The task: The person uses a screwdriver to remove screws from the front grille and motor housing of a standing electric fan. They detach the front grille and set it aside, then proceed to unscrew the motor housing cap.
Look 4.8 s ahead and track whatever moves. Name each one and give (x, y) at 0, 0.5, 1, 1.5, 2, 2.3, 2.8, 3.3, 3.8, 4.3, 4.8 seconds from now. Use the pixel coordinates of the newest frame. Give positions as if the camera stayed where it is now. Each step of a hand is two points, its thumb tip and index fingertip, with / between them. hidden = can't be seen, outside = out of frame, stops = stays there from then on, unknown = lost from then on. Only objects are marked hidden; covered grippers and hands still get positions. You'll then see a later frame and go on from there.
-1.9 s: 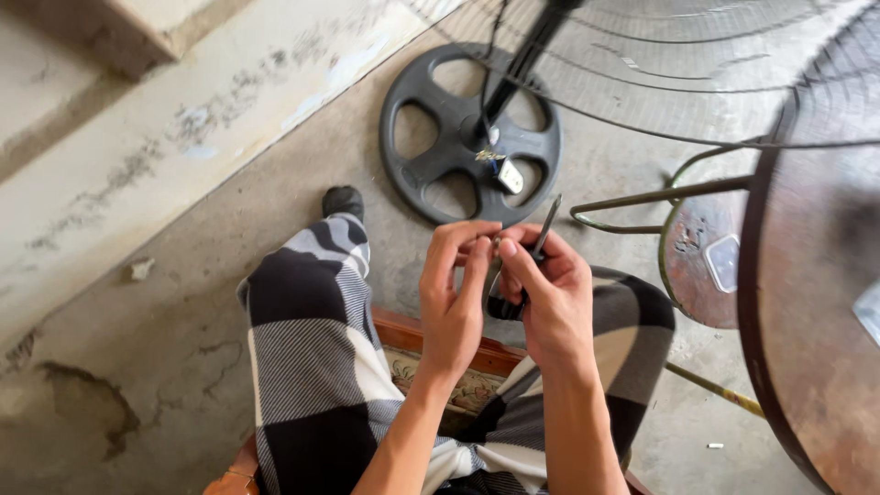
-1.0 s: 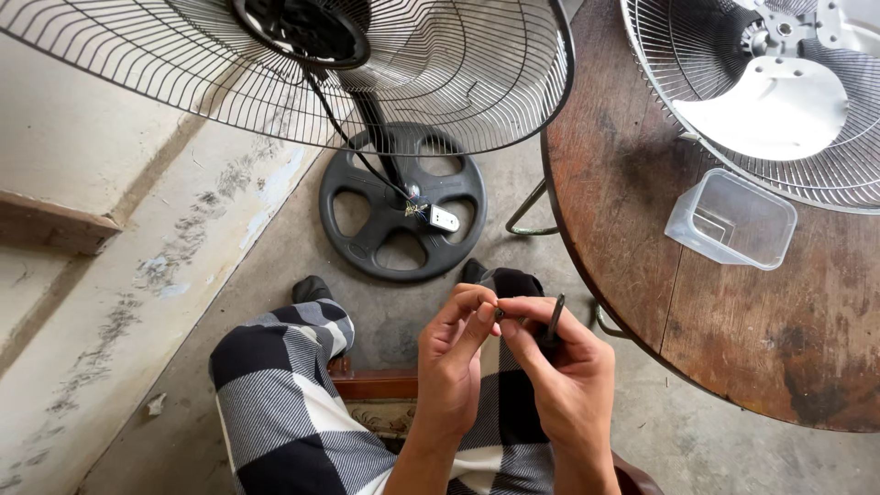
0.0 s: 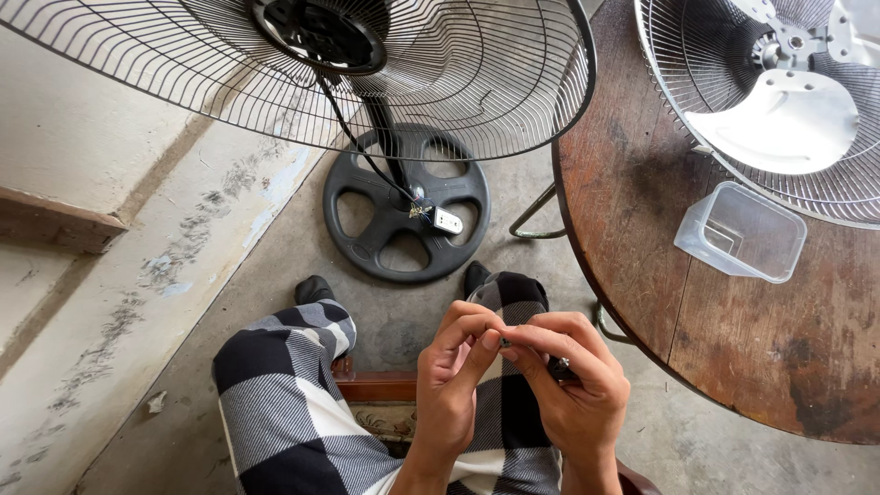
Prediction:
black-handled screwdriver: (560, 367) (609, 378) (733, 389) (832, 293) (774, 268) (774, 268) (850, 311) (670, 285) (450, 239) (518, 194) (576, 96)
small metal screw: (503, 342) (553, 348) (665, 348) (793, 265) (739, 249) (739, 249) hidden hidden hidden hidden hidden
left hand: (494, 334)/(506, 335) (545, 347)/(551, 343) (655, 331)/(666, 342) (740, 256)/(734, 255) (710, 245)/(705, 235) (717, 245)/(708, 233) (697, 252)/(694, 243) (474, 215)/(470, 205) (205, 188)/(185, 165) (68, 132)/(4, 104) outside
right hand: (509, 348)/(515, 326) (552, 357)/(567, 333) (676, 352)/(702, 328) (793, 273)/(806, 253) (748, 262)/(758, 243) (751, 264)/(759, 241) (805, 283)/(814, 264) (618, 257)/(642, 225) (408, 206)/(433, 150) (477, 109)/(549, 72) (560, 44)/outside

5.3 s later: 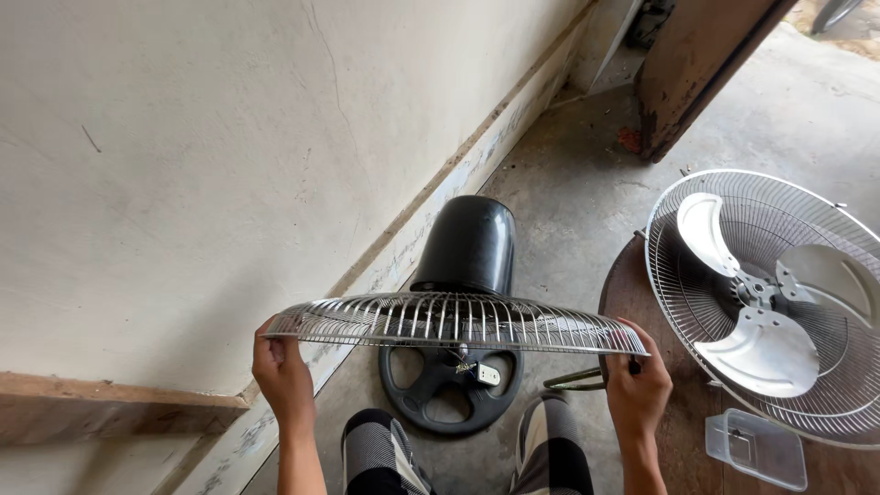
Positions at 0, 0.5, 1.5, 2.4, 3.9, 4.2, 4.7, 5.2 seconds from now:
black-handled screwdriver: (634, 364) (637, 357) (787, 425) outside outside outside (853, 417) (798, 414)
wire fan grille with open center ring: (454, 323) (459, 322) (555, 349) outside (793, 311) (789, 314) (779, 286) (779, 286)
left hand: (290, 328)/(288, 317) (280, 334)/(290, 329) (296, 364)/(313, 354) (604, 285)/(603, 285) (671, 252)/(649, 238) (673, 257)/(646, 243) (704, 298)/(696, 275) (681, 342)/(680, 323)
right hand: (617, 344)/(622, 324) (622, 339)/(610, 336) (762, 396)/(755, 383) outside outside outside (848, 412)/(874, 397) (778, 398)/(799, 376)

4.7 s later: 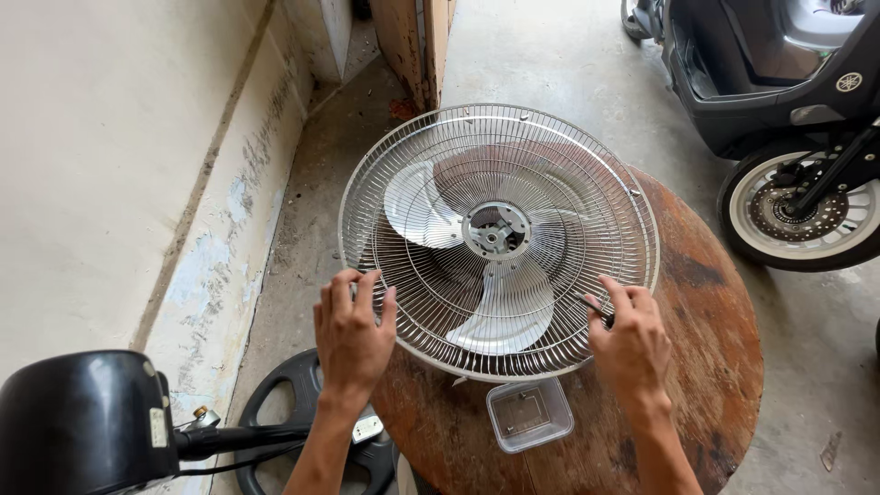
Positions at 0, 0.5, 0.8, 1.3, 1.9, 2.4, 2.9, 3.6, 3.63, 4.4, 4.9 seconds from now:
black-handled screwdriver: (600, 312) (473, 398) (346, 457) outside (151, 480) (176, 457) (192, 455) (234, 458) (230, 459) (220, 463) (220, 455)
black fan motor housing: (85, 421) (85, 421) (85, 421) (85, 421) (91, 402) (86, 404) (86, 401) (103, 399) (100, 399) (56, 416) (75, 405)
left hand: (393, 294)/(375, 275) (312, 406)/(297, 387) (215, 491)/(196, 475) outside outside outside outside outside outside outside (113, 459)/(43, 455)
right hand: (594, 310)/(607, 281) (453, 389)/(457, 356) (331, 457)/(326, 418) outside/(130, 481) (144, 456)/(92, 441) (155, 442)/(116, 420) (156, 453)/(150, 413) (214, 482)/(213, 445) (210, 483)/(209, 445) (215, 487)/(219, 444) (216, 480)/(219, 444)

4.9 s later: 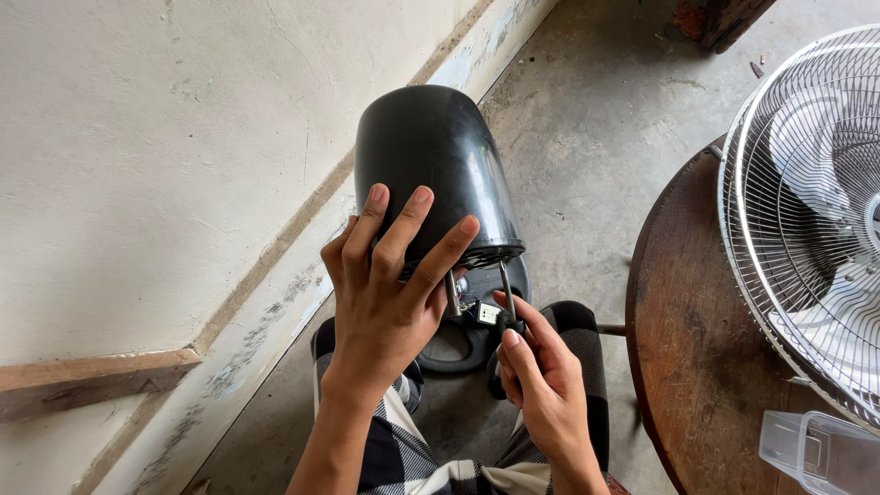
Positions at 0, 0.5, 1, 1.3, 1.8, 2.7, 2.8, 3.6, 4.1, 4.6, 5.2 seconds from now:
black-handled screwdriver: (510, 311) (513, 317) (519, 323) (518, 317) (517, 310) (517, 312) (518, 311) (521, 329) stops
left hand: (455, 259)/(474, 227) (459, 268)/(391, 207) (454, 291)/(425, 213) (485, 284)/(449, 228) (475, 267)/(449, 236) (474, 270)/(445, 240) (474, 272)/(445, 240) (469, 316)/(369, 295) (499, 312)/(505, 304) (527, 320)/(523, 311) (528, 320)/(524, 312)
right hand: (507, 335)/(501, 297) (508, 333)/(500, 294) (530, 316)/(494, 288) (521, 324)/(498, 293) (515, 324)/(507, 291) (505, 325)/(511, 291) (505, 325)/(510, 293) (540, 336)/(510, 302) (533, 334)/(527, 296) (535, 335)/(529, 303) (534, 365)/(519, 340)

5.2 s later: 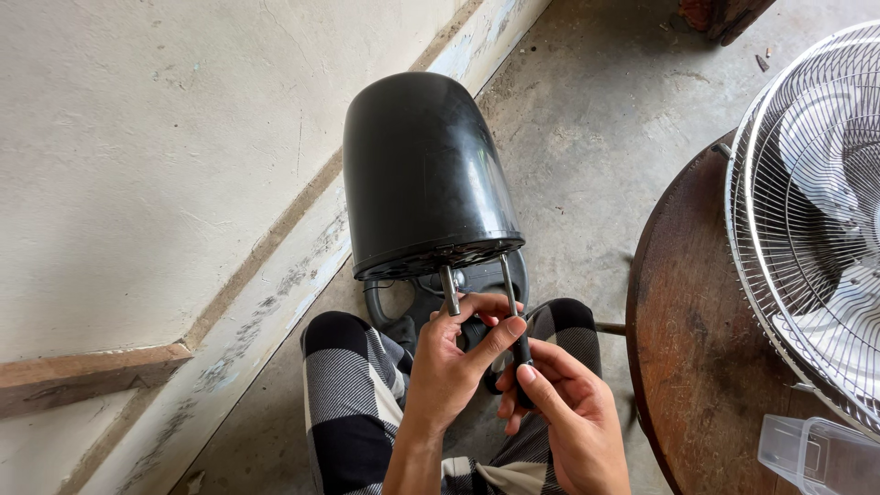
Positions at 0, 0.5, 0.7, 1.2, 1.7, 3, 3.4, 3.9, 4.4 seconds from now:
left hand: (521, 326)/(518, 316) (507, 317)/(513, 308) (504, 312)/(519, 307) (510, 315)/(515, 306) (503, 309)/(518, 304) (513, 318)/(512, 309) (506, 315)/(514, 304) (518, 326)/(517, 310) (512, 317)/(519, 304)
right hand: (527, 371)/(513, 344) (527, 373)/(498, 351) (528, 374)/(506, 348) (524, 377)/(512, 349) (531, 377)/(507, 357) (519, 388)/(523, 359) (552, 370)/(518, 360) (544, 375)/(526, 360) (547, 373)/(512, 365)

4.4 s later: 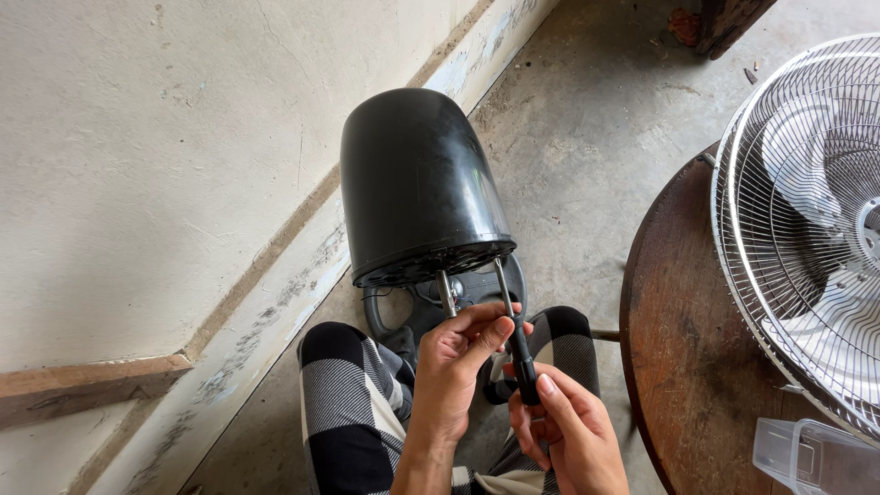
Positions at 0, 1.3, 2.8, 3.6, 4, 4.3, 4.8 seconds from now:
left hand: (509, 321)/(516, 309) (451, 307)/(502, 320) (516, 338)/(512, 321) (513, 334)/(518, 323) (525, 339)/(517, 324) (516, 334)/(517, 321) (514, 333)/(519, 322)
right hand: (544, 377)/(509, 370) (525, 397)/(512, 379) (531, 401)/(522, 375) (546, 393)/(529, 373) (536, 396)/(530, 373) (544, 388)/(524, 373) (542, 386)/(526, 371)

